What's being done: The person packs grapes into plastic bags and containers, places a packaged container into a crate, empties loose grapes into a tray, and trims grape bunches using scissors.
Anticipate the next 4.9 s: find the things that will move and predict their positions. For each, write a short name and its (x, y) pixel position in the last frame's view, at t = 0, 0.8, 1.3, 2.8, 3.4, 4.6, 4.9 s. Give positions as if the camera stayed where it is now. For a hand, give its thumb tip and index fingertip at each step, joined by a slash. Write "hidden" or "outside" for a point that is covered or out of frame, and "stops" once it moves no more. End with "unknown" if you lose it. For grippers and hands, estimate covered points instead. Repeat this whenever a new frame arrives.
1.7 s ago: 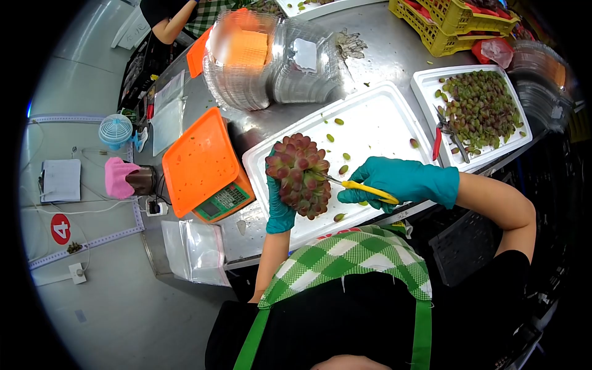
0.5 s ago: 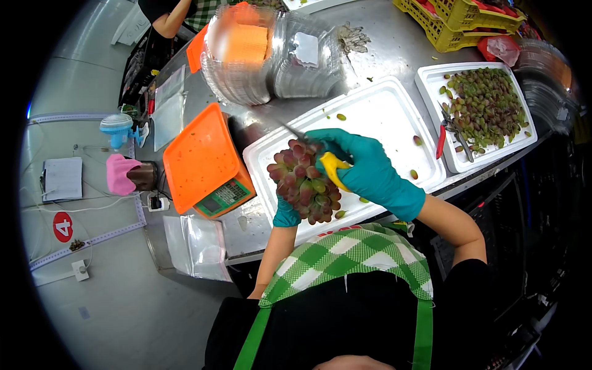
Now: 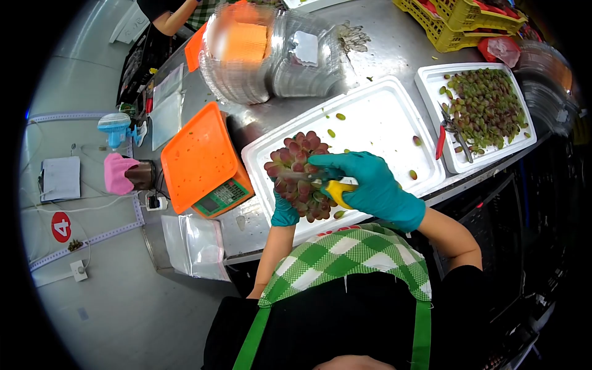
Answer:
bunch of red grapes: hidden hidden hidden (303, 165) (326, 158) (284, 144) (293, 148)
yellow-handled scissors: (324, 183) (362, 180) (361, 180) (346, 149) (358, 159) (325, 156) (331, 145)
right hand: (331, 188)/(316, 159) (371, 195)/(366, 175) (367, 201)/(365, 180) (330, 165)/(334, 133) (354, 145)/(336, 143) (315, 175)/(325, 132) (314, 163)/(328, 123)

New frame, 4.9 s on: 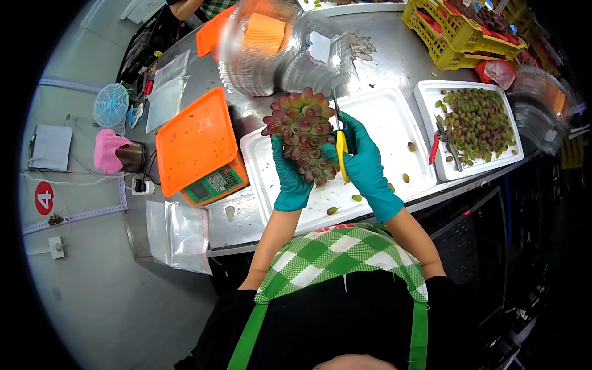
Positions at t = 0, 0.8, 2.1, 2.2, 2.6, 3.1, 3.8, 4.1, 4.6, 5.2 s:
bunch of red grapes: (302, 134) (298, 136) (287, 134) (288, 135) (288, 135) (289, 136) (287, 128) (280, 130) (278, 133) (274, 135)
yellow-handled scissors: (339, 134) (328, 171) (349, 168) (349, 168) (348, 170) (346, 170) (332, 170) (343, 180) (343, 175) (383, 162)
left hand: (272, 138)/(293, 118) (273, 142)/(298, 122) (259, 144)/(286, 119) unknown
right hand: (322, 150)/(339, 115) (325, 175)/(328, 147) (367, 161)/(357, 141) (367, 162)/(356, 141) (365, 166)/(355, 143) (364, 168)/(351, 145) (327, 186)/(331, 147) (346, 196)/(346, 163) (348, 191)/(342, 161) (381, 177)/(388, 154)

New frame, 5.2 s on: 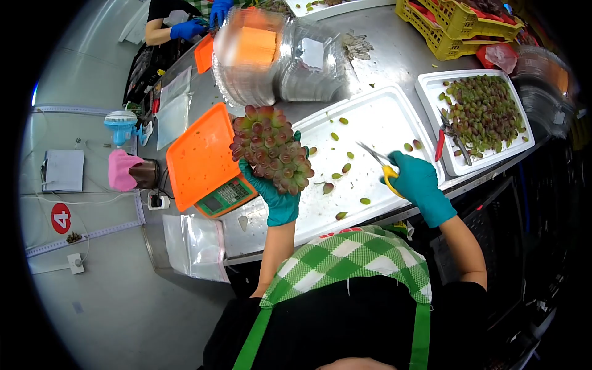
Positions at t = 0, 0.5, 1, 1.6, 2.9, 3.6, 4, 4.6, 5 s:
bunch of red grapes: (271, 149) (296, 155) (295, 155) (279, 155) (274, 158) (276, 156) (274, 155) (290, 156) (287, 157)
yellow-handled scissors: (385, 165) (335, 161) (323, 173) (354, 184) (336, 187) (347, 185) (371, 167) (311, 177) (344, 170)
left hand: (240, 164)/(264, 130) (263, 165)/(287, 137) (268, 164)/(288, 140) (247, 169)/(275, 135) (243, 177)/(266, 142) (245, 175)/(269, 141) (245, 171)/(262, 141) (262, 173)/(279, 149) (256, 171)/(276, 144)
right hand: (384, 179)/(389, 155) (322, 176)/(329, 140) (323, 176)/(323, 148) (361, 195)/(351, 165) (343, 202)/(338, 170) (360, 196)/(347, 164) (374, 182)/(374, 153) (312, 184)/(314, 159) (346, 176)/(337, 148)

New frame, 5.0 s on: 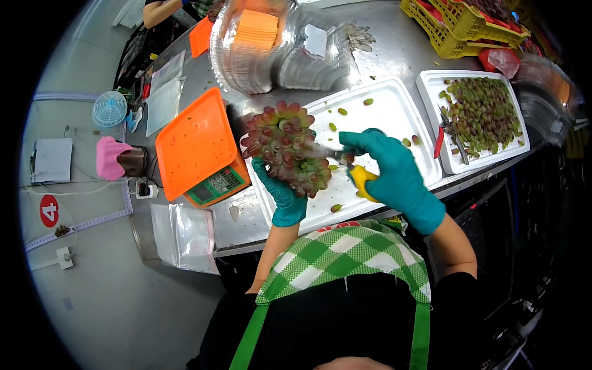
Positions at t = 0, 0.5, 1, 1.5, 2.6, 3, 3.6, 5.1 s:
bunch of red grapes: (287, 147) (292, 150) (296, 150) (291, 146) (289, 150) (292, 159) (356, 135) (356, 159)
yellow-handled scissors: (350, 164) (358, 171) (356, 167) (363, 172) (380, 172) (381, 175) (398, 177) (398, 177)
left hand: (253, 160)/(275, 132) (261, 161)/(285, 133) (266, 160)/(286, 133) (256, 156)/(281, 129) (254, 164)/(277, 134) (253, 159)/(287, 136) (326, 119)/(316, 97) (317, 173)/(316, 160)
right hand: (351, 170)/(345, 140) (373, 173)/(363, 153) (373, 164)/(356, 149) (382, 172)/(358, 151) (385, 178)/(379, 156) (382, 184)/(386, 161) (389, 116)/(354, 114) (350, 139)/(328, 131)

